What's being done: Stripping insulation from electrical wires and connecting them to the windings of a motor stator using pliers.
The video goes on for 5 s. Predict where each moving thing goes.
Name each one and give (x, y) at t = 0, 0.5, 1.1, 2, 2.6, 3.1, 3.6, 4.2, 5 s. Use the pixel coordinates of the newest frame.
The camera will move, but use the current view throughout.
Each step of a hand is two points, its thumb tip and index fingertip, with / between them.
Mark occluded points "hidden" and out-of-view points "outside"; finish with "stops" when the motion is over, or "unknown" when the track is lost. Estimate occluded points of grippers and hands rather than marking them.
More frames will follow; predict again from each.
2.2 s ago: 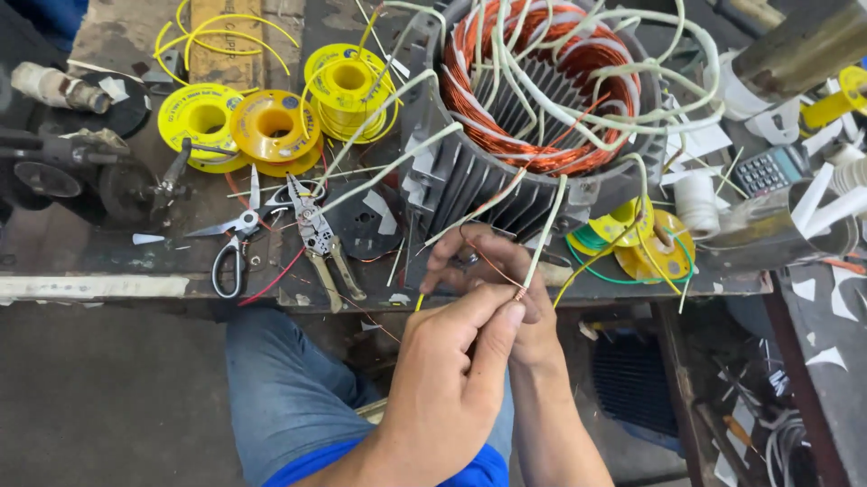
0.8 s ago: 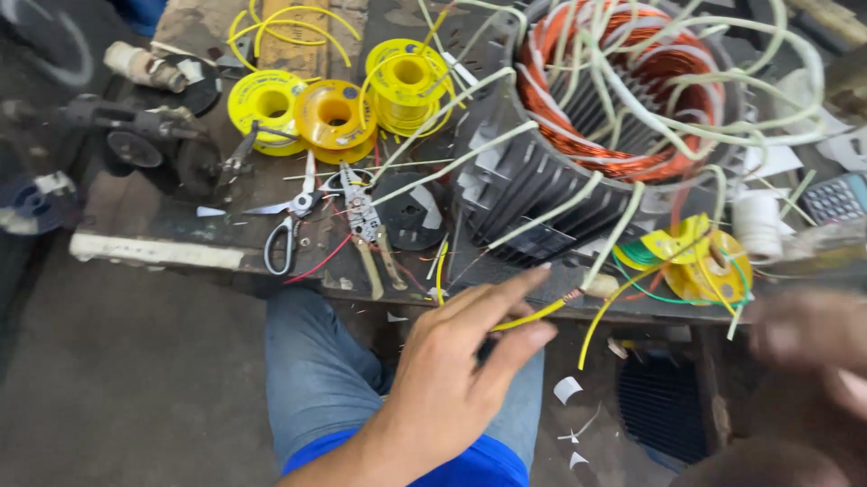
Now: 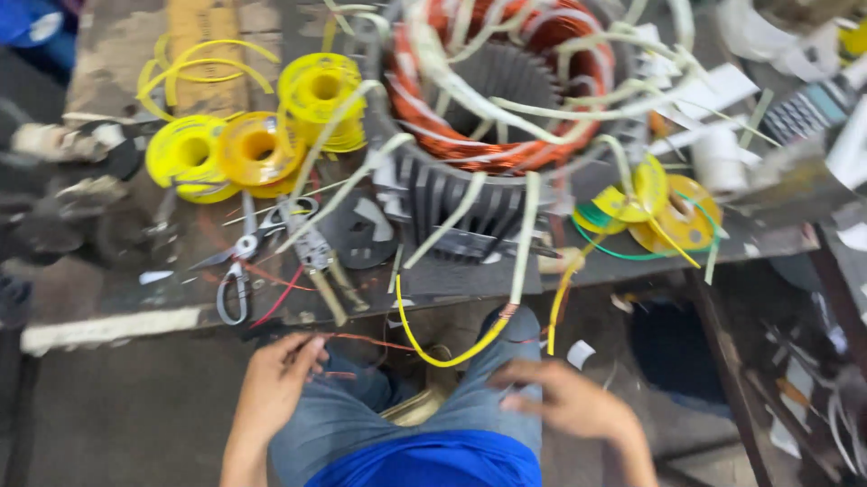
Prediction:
brown-handled cutting pliers: hidden (676, 201) (676, 193) (808, 255) (492, 420) (487, 385) (482, 386) (484, 386) (684, 218)
short yellow lead wire: (440, 364) (440, 364) (440, 364) (440, 364) (387, 304) (387, 296) (383, 291) (372, 293) (431, 321)
thin copper wire strand: (359, 338) (354, 336) (369, 339) (324, 351) (324, 351) (324, 351) (324, 351) hidden hidden
white-sleeved stator lead: (526, 238) (526, 238) (526, 238) (526, 238) (525, 237) (519, 235) (522, 233) (520, 230) (516, 215)
left hand: (314, 344)/(326, 343) (340, 363)/(343, 361) (371, 374)/(373, 372) outside/(549, 477) (493, 325)/(516, 312) (475, 321)/(501, 306) (474, 318)/(498, 304) (468, 314)/(491, 303) (481, 302)/(486, 306)
right hand: (502, 404)/(490, 388) (552, 293)/(578, 254) (673, 183)/(675, 180) (842, 305)/(794, 301) (518, 463)/(493, 477) (531, 436)/(479, 418) (527, 423)/(483, 457) (512, 420)/(492, 452) (666, 205)/(687, 218)

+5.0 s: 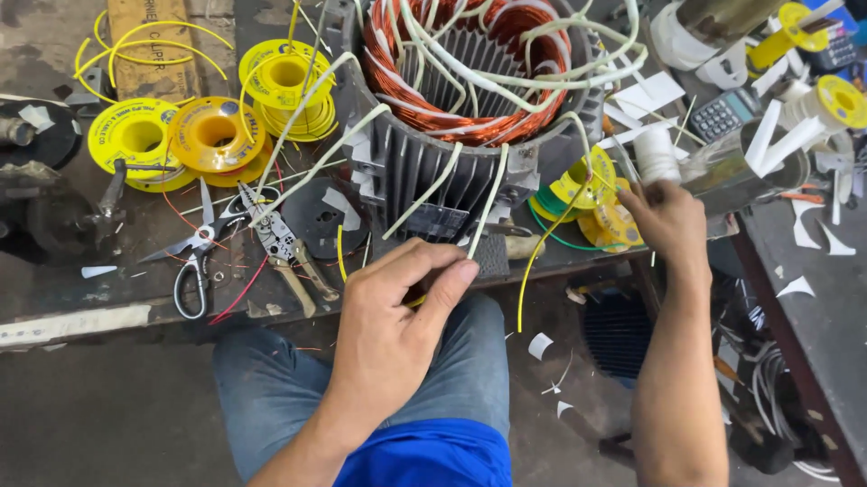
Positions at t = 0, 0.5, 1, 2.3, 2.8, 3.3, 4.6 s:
brown-handled cutting pliers: (642, 198) (601, 184) stops
wire stripper with beige handles: (276, 237) (276, 237) (282, 239) (460, 400) (502, 344) (496, 287) (501, 292)
short yellow lead wire: (413, 302) (472, 308) (454, 342) (499, 284) (321, 301) (400, 279) (402, 290)
white-sleeved stator lead: (490, 200) (521, 211) (547, 211) (518, 201) (500, 185) (504, 178) (509, 180)
left hand: (470, 269)/(473, 275) (448, 285)/(468, 274) (309, 289)/(288, 287) (485, 299)/(484, 254) (430, 265)/(447, 250) (406, 257)/(421, 254) (417, 257)/(433, 257)
right hand: (622, 193)/(640, 205) (619, 202)/(632, 191) (451, 385)/(443, 375) (454, 438)/(436, 391) (488, 390)/(474, 331) (490, 316)/(481, 272) (497, 327)/(494, 271)

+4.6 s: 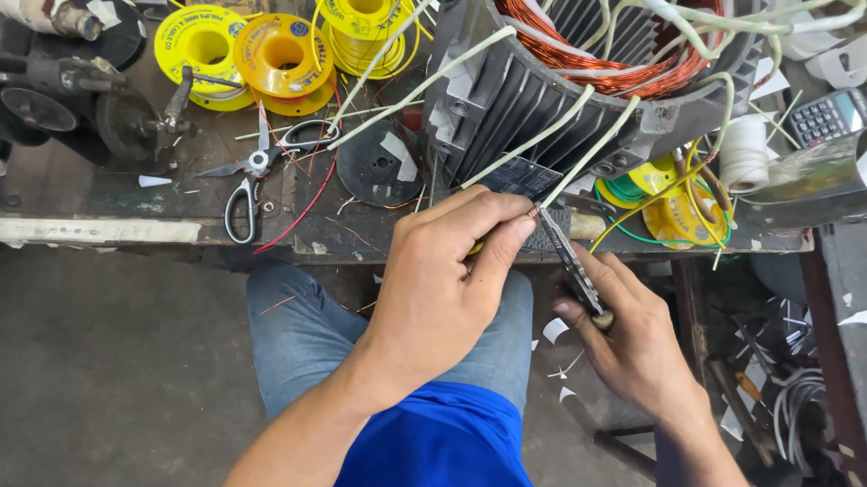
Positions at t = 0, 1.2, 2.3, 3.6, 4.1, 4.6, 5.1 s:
short yellow lead wire: (474, 250) (538, 247) (683, 349) (754, 288) (698, 331) (636, 317) (629, 283)
white-sleeved stator lead: (592, 152) (590, 172) hidden hidden hidden hidden hidden
left hand: (525, 216)/(537, 219) (559, 246)/(579, 249) (674, 258)/(667, 258) (725, 237)/(704, 250) (648, 229)/(652, 240) (654, 251)/(613, 260) (633, 231)/(629, 240)
right hand: (559, 307)/(568, 247) (586, 220)/(598, 189) (675, 290)/(647, 299) (686, 198)/(677, 187) (542, 382)/(574, 323) (671, 243)/(652, 247) (623, 301)/(636, 280)

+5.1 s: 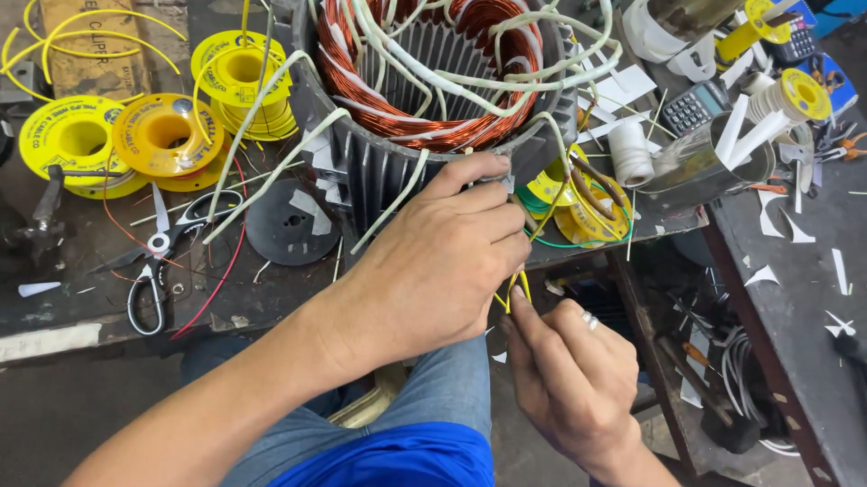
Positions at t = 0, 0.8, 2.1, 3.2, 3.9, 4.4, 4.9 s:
brown-handled cutting pliers: (585, 173) (585, 181) (477, 371) (487, 344) (640, 242) (573, 174) (568, 185)
short yellow lead wire: (509, 306) (501, 330) (453, 337) (462, 296) (425, 311) (445, 340) (459, 304)
white-sleeved stator lead: hidden (488, 202) (470, 210) (474, 208) (463, 209) (471, 210) (471, 210)
left hand: (503, 258)/(503, 266) (469, 290)/(496, 260) (463, 315)/(479, 288) (458, 300)/(476, 274) (426, 291)/(436, 297) (454, 291)/(463, 303) (475, 318)/(447, 348)
right hand: (513, 322)/(520, 300) (571, 190)/(587, 155) (492, 431)/(475, 454) (479, 376)/(481, 415) (622, 256)/(615, 288) (557, 174)/(563, 167) (455, 314)/(441, 302)

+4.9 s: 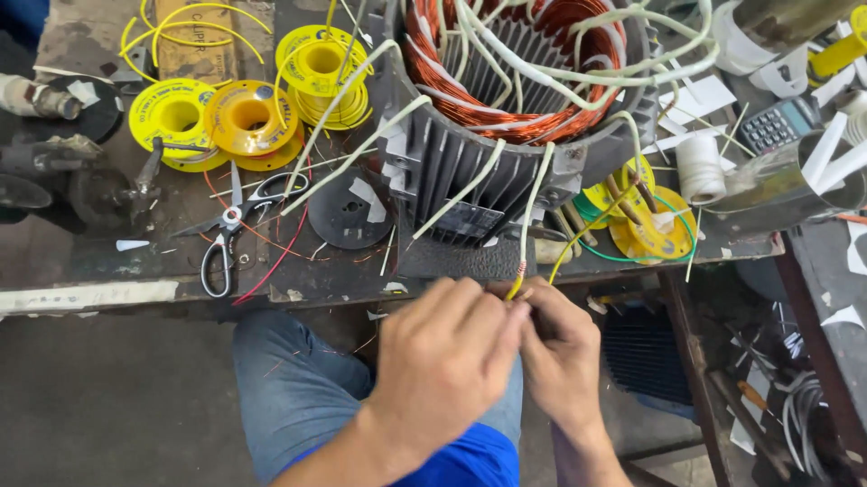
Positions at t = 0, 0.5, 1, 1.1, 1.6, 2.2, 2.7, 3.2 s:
wire stripper with beige handles: (566, 221) (566, 221) (566, 221) (566, 221) (566, 221) (581, 218) (695, 395) (578, 414)
short yellow lead wire: (515, 289) (540, 328) stops
white-sleeved stator lead: (532, 200) (557, 206) (543, 203) stops
left hand: (529, 306)/(496, 333) (254, 414)/(253, 405) (37, 115)/(68, 107) (152, 113)/(167, 124) (319, 308)/(332, 296) (468, 318)/(477, 311) (588, 420)/(574, 358) (535, 363)/(543, 340)
right hand: (504, 304)/(490, 291) (588, 293)/(572, 292) (549, 318)/(523, 311) (555, 314)/(517, 307) (598, 206)/(592, 195) (568, 218)/(577, 222) (691, 445)/(682, 432) (552, 448)/(532, 383)

